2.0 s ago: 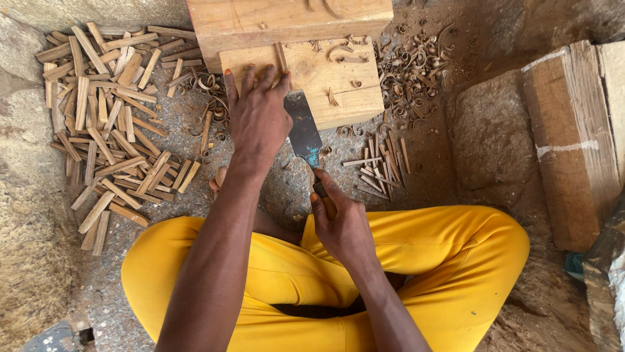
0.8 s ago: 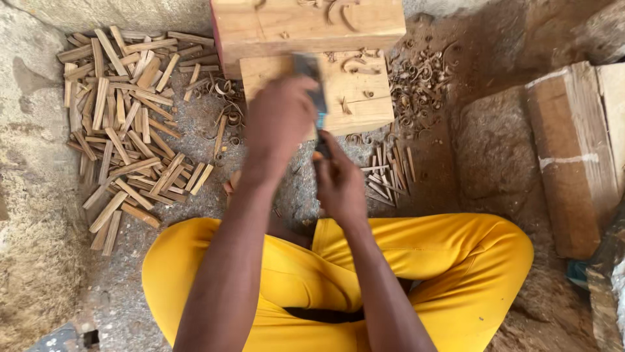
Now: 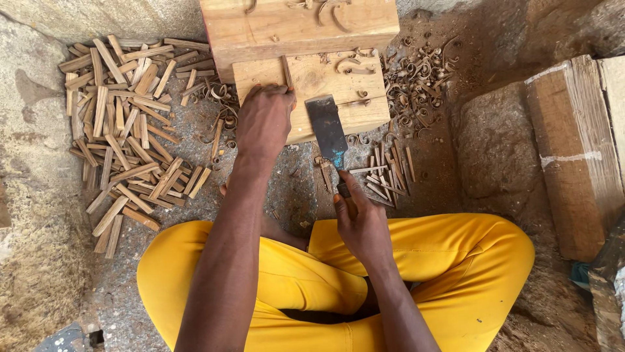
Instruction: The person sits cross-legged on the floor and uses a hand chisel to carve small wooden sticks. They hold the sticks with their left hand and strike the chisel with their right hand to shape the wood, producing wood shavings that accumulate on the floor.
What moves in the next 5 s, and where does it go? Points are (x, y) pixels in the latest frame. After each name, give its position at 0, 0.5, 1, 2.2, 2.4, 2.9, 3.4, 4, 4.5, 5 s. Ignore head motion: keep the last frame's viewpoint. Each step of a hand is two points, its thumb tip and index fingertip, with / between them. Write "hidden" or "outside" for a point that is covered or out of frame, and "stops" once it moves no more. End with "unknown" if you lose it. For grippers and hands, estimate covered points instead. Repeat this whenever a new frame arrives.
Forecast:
wide flat chisel with blue paint patch: (334, 151) (330, 152) (322, 151) (321, 152) (313, 144) (276, 93) (327, 109) (328, 142) (374, 128) (331, 148)
left hand: (283, 104)/(291, 98) (287, 103)/(294, 97) (281, 112)/(296, 95) (298, 133)/(301, 115) (317, 152)/(314, 134) (290, 105)/(294, 92) (278, 97)/(280, 95) (286, 108)/(297, 90) (286, 105)/(290, 96) (278, 106)/(292, 95)
right hand: (337, 199)/(342, 171) (333, 203)/(339, 177) (328, 202)/(334, 176) (324, 203)/(327, 180) (321, 201)/(321, 191) (283, 140)/(287, 141) (324, 155)/(328, 136) (334, 192)/(341, 169) (367, 172)/(376, 154) (332, 196)/(341, 168)

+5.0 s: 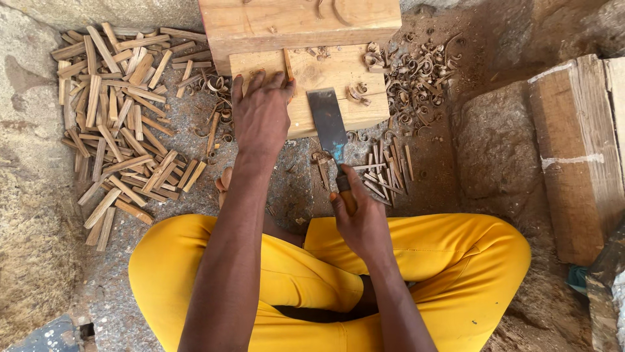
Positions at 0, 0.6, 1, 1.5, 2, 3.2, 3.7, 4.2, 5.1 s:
wide flat chisel with blue paint patch: (334, 143) (327, 147) (329, 149) (327, 148) (327, 146) (317, 146) (317, 146) (317, 145) (318, 138)
left hand: (278, 98)/(293, 88) (278, 108)/(298, 74) (275, 100)/(294, 79) (285, 98)/(285, 87) (294, 97)/(295, 87) (285, 100)/(295, 83) (284, 101)/(293, 83) (285, 101)/(293, 82) (362, 150)/(382, 145)
right hand: (334, 193)/(344, 165) (330, 201)/(337, 174) (332, 199)/(339, 171) (332, 199)/(338, 173) (333, 197)/(340, 171) (324, 200)/(330, 171) (324, 199)/(330, 171) (325, 198)/(332, 171) (333, 193)/(337, 189)

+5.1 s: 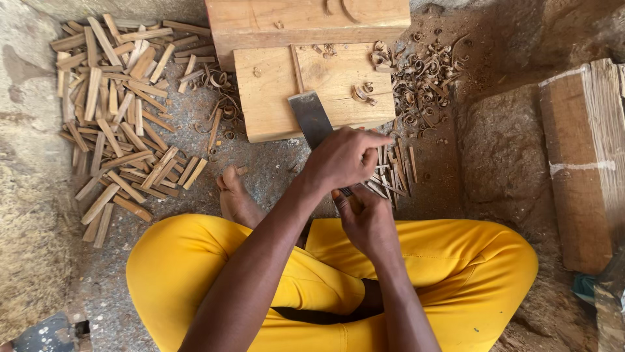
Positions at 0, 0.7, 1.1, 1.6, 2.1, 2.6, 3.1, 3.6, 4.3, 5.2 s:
wide flat chisel with blue paint patch: (321, 140) (317, 98) (331, 154) (325, 147) (323, 145) (319, 145) (307, 110) (344, 109) (337, 145) (337, 148)
thin wooden stick: (297, 69) (297, 69) (292, 67) (294, 67) (294, 67) (293, 67) (286, 61) (286, 61) (299, 61) (293, 66)
left hand: (366, 152)/(387, 148) (331, 80)/(348, 69) (272, 105)/(295, 79) (281, 105)/(296, 82) (286, 110)/(295, 79) (285, 108)/(294, 80) (301, 129)/(306, 100) (274, 100)/(287, 81) (288, 96)/(300, 83) (292, 98)/(291, 80)
right hand: (336, 196)/(340, 191) (320, 155)/(328, 133) (338, 205)/(342, 181) (333, 198)/(340, 172) (332, 195)/(337, 171) (327, 195)/(331, 170) (317, 164)/(318, 138) (345, 164)/(350, 142) (341, 199)/(349, 173) (340, 200)/(348, 172)

